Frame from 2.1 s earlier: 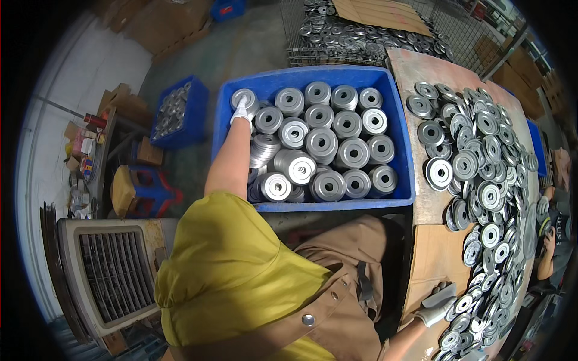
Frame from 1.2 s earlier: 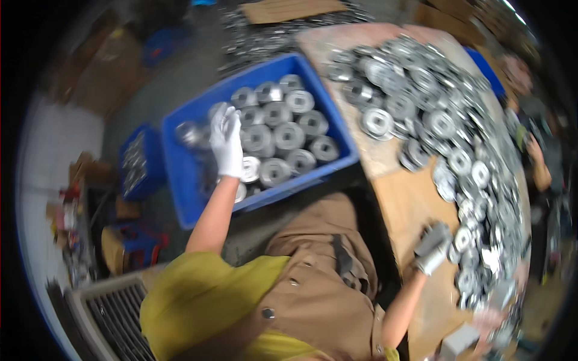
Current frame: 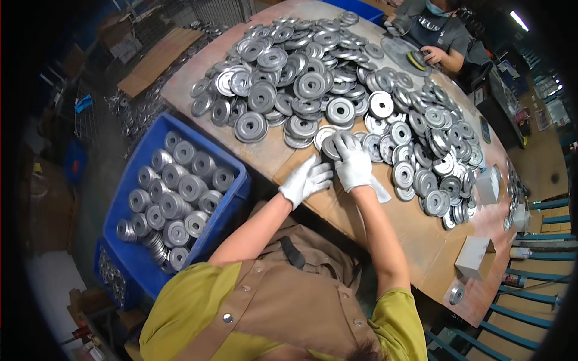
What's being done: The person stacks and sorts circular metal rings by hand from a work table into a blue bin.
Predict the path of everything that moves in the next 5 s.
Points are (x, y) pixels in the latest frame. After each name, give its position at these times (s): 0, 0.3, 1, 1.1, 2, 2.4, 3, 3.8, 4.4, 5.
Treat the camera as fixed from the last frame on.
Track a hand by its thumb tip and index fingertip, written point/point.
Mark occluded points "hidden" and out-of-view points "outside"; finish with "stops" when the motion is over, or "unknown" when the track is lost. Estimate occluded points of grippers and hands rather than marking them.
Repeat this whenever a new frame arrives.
metal ring: (333, 146) (321, 185) (316, 190) (315, 188) (307, 178) hidden hidden hidden hidden hidden
metal ring: hidden (339, 163) (346, 158) (357, 168) (334, 178) (312, 200) (332, 211) (330, 215) (366, 224) (463, 301)
left hand: (312, 155)/(322, 158) (323, 180)/(330, 176) (297, 178)/(315, 179) unknown
right hand: (341, 157)/(337, 136) (325, 198)/(324, 174) (349, 169)/(356, 159) (361, 172)/(365, 167) (340, 174)/(343, 156) (321, 186)/(323, 176) (333, 225)/(329, 223) (327, 229)/(319, 226) (364, 233)/(358, 231) (462, 304)/(459, 304)

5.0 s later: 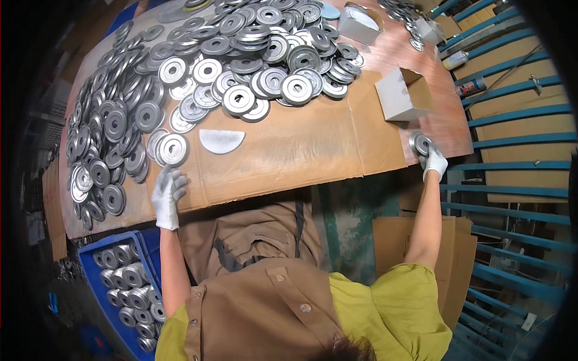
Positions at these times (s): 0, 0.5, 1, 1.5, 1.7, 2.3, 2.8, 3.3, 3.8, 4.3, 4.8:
half-round sanding sheet: (221, 141) (221, 141) (221, 141) (221, 141) (221, 141) (221, 141) (221, 141) (221, 141) (221, 141) (192, 146) (178, 162)
left hand: (169, 174)/(168, 165) (174, 176)/(172, 167) (192, 171)/(190, 162) (198, 178)/(195, 168) (199, 180)/(195, 169) (203, 178)/(199, 168) (204, 178)/(200, 169) (200, 178)/(197, 167) (198, 175)/(196, 164) (199, 174)/(198, 167) (215, 173)/(217, 167)
right hand: (432, 144)/(429, 145) (429, 145)/(429, 148) (307, 121)/(308, 105) (269, 155)/(268, 147) (289, 206)/(296, 206) (303, 195)/(305, 188) (305, 194)/(305, 186) (306, 202)/(313, 197) (311, 206)/(313, 197) (210, 158)/(207, 142) (295, 88)/(316, 68)

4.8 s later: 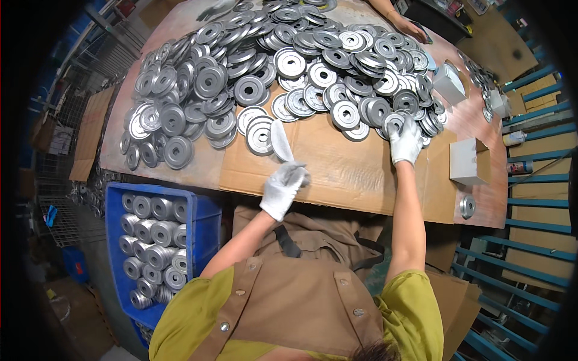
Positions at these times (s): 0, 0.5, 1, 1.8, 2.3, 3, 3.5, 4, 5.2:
stack of metal rings: (395, 125) (350, 162) (342, 164) (313, 186) (311, 182) (311, 180) (308, 184) (313, 185) (318, 195)
metal ring: hidden hidden hidden (344, 160) (375, 153) hidden hidden hidden hidden
metal ring: (345, 115) (345, 115) (345, 115) (345, 115) (345, 115) (332, 159) (304, 176) hidden hidden
left hand: (303, 171)/(303, 166) (319, 173)/(316, 163) (311, 176)/(310, 168) (310, 182)/(315, 176) (288, 169)/(306, 168) (302, 176)/(309, 170) (290, 169)/(308, 167) (298, 174)/(309, 172) (319, 191)/(318, 184)
right hand: (390, 125)/(411, 114) (352, 162)/(358, 149) (347, 159)/(355, 143) (342, 175)/(354, 152) (377, 158)/(386, 151) (342, 174)/(346, 151) (332, 175)/(337, 160) (315, 185)/(327, 159) (330, 192)/(341, 184)

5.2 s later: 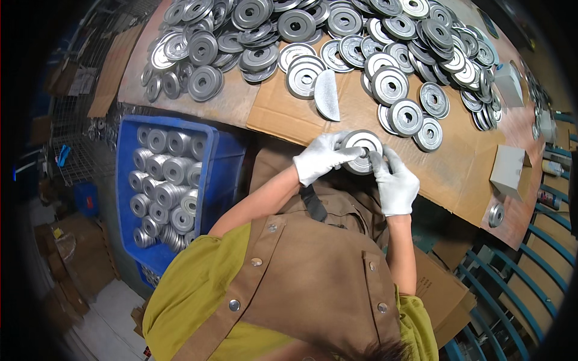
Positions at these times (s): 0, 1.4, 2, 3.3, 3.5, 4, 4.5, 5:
stack of metal rings: (359, 154) (351, 143) (356, 142) (362, 143) (359, 142) (365, 139) stops
metal ring: (362, 149) (499, 212) stops
metal ring: (390, 116) (390, 116) (390, 116) (410, 125) (388, 133) hidden hidden hidden
left hand: (364, 151)/(362, 142) (334, 116)/(354, 123) (334, 113)/(358, 121) (350, 126)/(360, 127) stops
right hand: (374, 155)/(387, 150) (493, 198)/(499, 200) (403, 123)/(424, 103) (425, 127)/(424, 127) (412, 132)/(409, 131) (415, 143)/(430, 132) (416, 148)/(423, 144) (413, 148)/(427, 144)

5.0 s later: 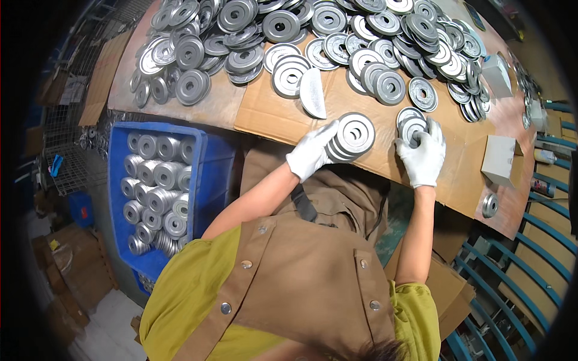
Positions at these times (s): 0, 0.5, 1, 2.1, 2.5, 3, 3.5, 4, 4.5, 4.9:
metal ring: (415, 132) (411, 125) (388, 126) hidden hidden hidden hidden hidden hidden hidden
metal ring: (409, 119) hidden hidden (393, 109) (354, 130) hidden hidden hidden hidden hidden
metal ring: (423, 94) (423, 94) (423, 94) (423, 94) (423, 94) (410, 101) (417, 104) hidden hidden hidden
metal ring: hidden hidden hidden hidden hidden hidden (400, 112) (401, 109) (358, 126) hidden
metal ring: (389, 88) (389, 88) (389, 88) (389, 88) (389, 88) (389, 88) (389, 88) (389, 88) (389, 88) (378, 80)
right hand: (401, 142)/(415, 137) (395, 138)/(406, 121) (410, 129)/(405, 126) (381, 117)/(393, 113) (382, 122)/(389, 107) (404, 112)/(416, 100) (415, 117)/(428, 109) (394, 122)/(406, 107) (381, 93)/(393, 83) (386, 97)/(394, 82)

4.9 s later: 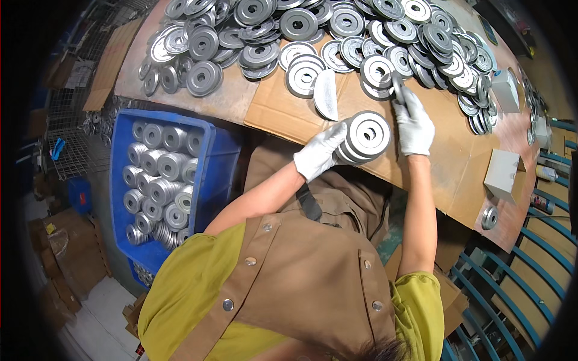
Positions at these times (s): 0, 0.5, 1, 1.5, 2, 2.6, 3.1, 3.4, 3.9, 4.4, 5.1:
metal ring: (397, 88) (369, 124) hidden hidden hidden hidden hidden hidden hidden hidden hidden
metal ring: (377, 72) (377, 72) (380, 80) (396, 105) (395, 110) (367, 127) hidden hidden hidden hidden hidden
metal ring: hidden hidden hidden (386, 95) (386, 95) (386, 95) (386, 100) (393, 113) (366, 129) hidden hidden
metal ring: hidden hidden hidden (396, 62) (396, 62) (396, 62) (396, 62) (396, 62) (396, 62) (396, 71) (420, 101)
right hand: (398, 104)/(407, 90) (398, 116)/(393, 91) (383, 99)/(389, 86) (393, 107)/(401, 102) (409, 113)/(416, 106) (413, 119)/(416, 102) (389, 116)/(392, 101) (389, 119)/(395, 115) (400, 109)/(400, 95) (385, 90)/(397, 70) (407, 121)/(421, 94)

